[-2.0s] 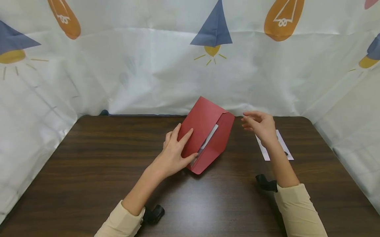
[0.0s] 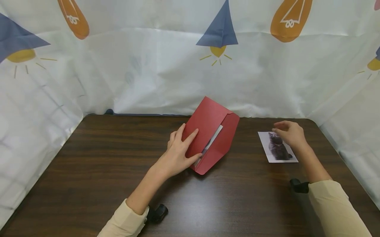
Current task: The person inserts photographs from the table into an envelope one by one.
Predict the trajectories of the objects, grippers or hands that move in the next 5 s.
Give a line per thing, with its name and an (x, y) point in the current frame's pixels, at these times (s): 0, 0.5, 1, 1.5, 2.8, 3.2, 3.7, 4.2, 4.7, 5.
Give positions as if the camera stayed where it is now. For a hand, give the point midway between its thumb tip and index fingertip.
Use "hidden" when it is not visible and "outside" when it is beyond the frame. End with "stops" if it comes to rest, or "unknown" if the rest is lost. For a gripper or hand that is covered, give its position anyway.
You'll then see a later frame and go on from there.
gray cat photograph: (277, 147) (277, 147) (277, 147) (277, 147) (277, 147) (276, 146) (274, 144) (272, 143) (270, 141) (268, 141)
right hand: (271, 127) (276, 129) (280, 131) (279, 133) (280, 134) (281, 132) (283, 129) (283, 128) stops

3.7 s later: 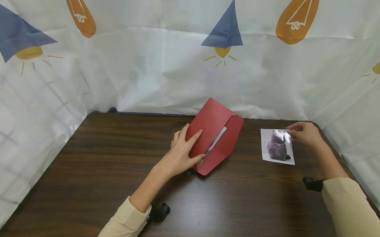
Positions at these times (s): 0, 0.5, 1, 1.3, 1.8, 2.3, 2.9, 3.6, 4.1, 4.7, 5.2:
gray cat photograph: (277, 145) (275, 145) (273, 143) (271, 142) (267, 141) (264, 141) (260, 140) (257, 140) (254, 140) (248, 139) (241, 142)
right hand: (286, 131) (286, 130) (286, 128) (285, 128) (281, 127) (279, 127) (277, 127) (275, 126) (272, 125) (267, 125) (259, 127)

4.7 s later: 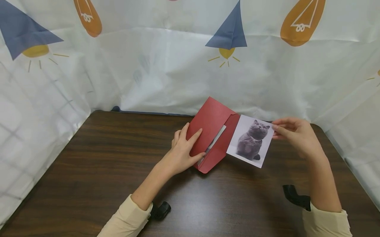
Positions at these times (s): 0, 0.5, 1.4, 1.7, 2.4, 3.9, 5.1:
gray cat photograph: (251, 140) (243, 143) (237, 145) (234, 146) (227, 148) (221, 149) (219, 149)
right hand: (270, 127) (262, 129) (254, 130) (251, 131) (242, 132) (234, 136) (230, 137)

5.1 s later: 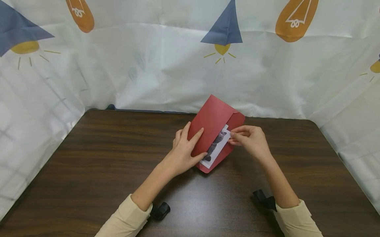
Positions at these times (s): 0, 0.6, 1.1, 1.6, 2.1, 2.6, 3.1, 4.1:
red envelope: (214, 133) (216, 134) (216, 135) (216, 135) (216, 135) (215, 136) (208, 139) (202, 148)
gray cat photograph: (216, 146) (216, 148) (215, 148) (215, 147) (215, 147) (213, 148) (209, 149) (203, 154)
left hand: (199, 143) (200, 143) (200, 144) (201, 144) (201, 144) (200, 145) (196, 146) (191, 153)

